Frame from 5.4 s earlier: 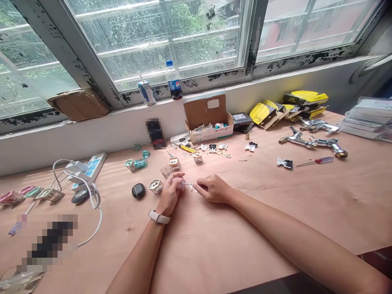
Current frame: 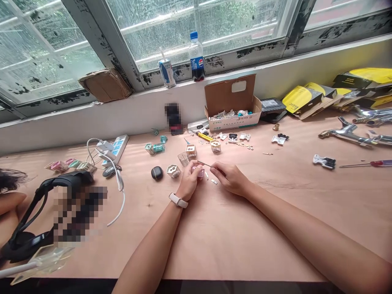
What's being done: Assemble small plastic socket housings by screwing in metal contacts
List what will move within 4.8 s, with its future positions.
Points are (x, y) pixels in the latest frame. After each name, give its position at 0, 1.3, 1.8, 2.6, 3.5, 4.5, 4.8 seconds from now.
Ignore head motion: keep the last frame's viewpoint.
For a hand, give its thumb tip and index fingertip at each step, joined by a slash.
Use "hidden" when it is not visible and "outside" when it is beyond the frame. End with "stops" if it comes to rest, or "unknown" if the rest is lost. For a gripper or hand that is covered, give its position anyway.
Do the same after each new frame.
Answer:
purple-handled screwdriver: (213, 167) (217, 166) (216, 157) (224, 155) (220, 163) stops
translucent pink socket housing: (200, 172) (195, 171) (192, 170) (207, 171) (201, 167) (201, 169) (202, 170)
left hand: (204, 165)/(203, 165) (203, 166)/(200, 168) (199, 171)/(199, 160) (208, 174)/(212, 170) (202, 168)/(201, 163) (202, 171)/(202, 166) (203, 171)/(204, 169)
right hand: (212, 171)/(214, 175) (215, 167)/(220, 171) (220, 163)/(217, 159) (222, 157)/(221, 154) (218, 161)/(218, 162) (218, 159)/(217, 159) (218, 159)/(217, 159)

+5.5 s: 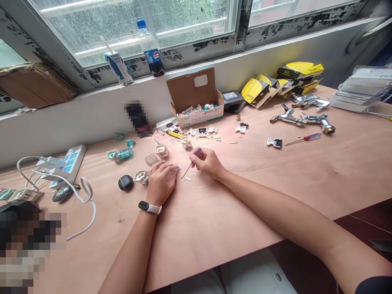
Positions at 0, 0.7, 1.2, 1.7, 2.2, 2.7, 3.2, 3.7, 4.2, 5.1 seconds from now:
left hand: (176, 170)/(177, 167) (180, 173)/(180, 168) (181, 174)/(181, 173) (181, 173)/(182, 174) (180, 173)/(182, 173) (178, 171)/(177, 164) (178, 170)/(178, 165) stops

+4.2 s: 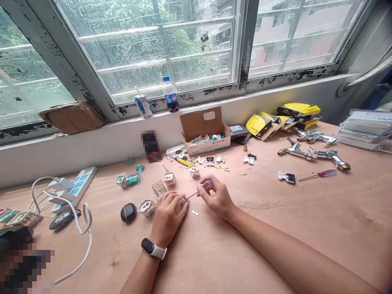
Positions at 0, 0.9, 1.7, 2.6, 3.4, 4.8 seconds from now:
right hand: (198, 188)/(200, 186) (198, 185)/(201, 189) (199, 183)/(203, 187) (201, 180)/(205, 184) (200, 182)/(203, 185) (198, 184)/(201, 186)

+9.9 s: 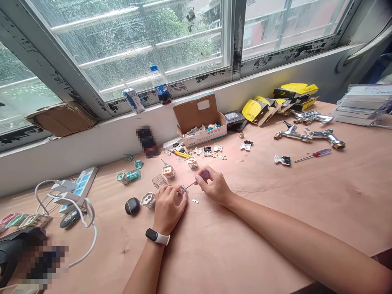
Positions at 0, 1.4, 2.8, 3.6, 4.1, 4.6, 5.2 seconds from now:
right hand: (196, 177)/(198, 178) (192, 179)/(207, 184) (196, 178)/(198, 178) (193, 178)/(200, 180) (192, 179)/(200, 180) (194, 178)/(197, 179) (196, 178)/(197, 179)

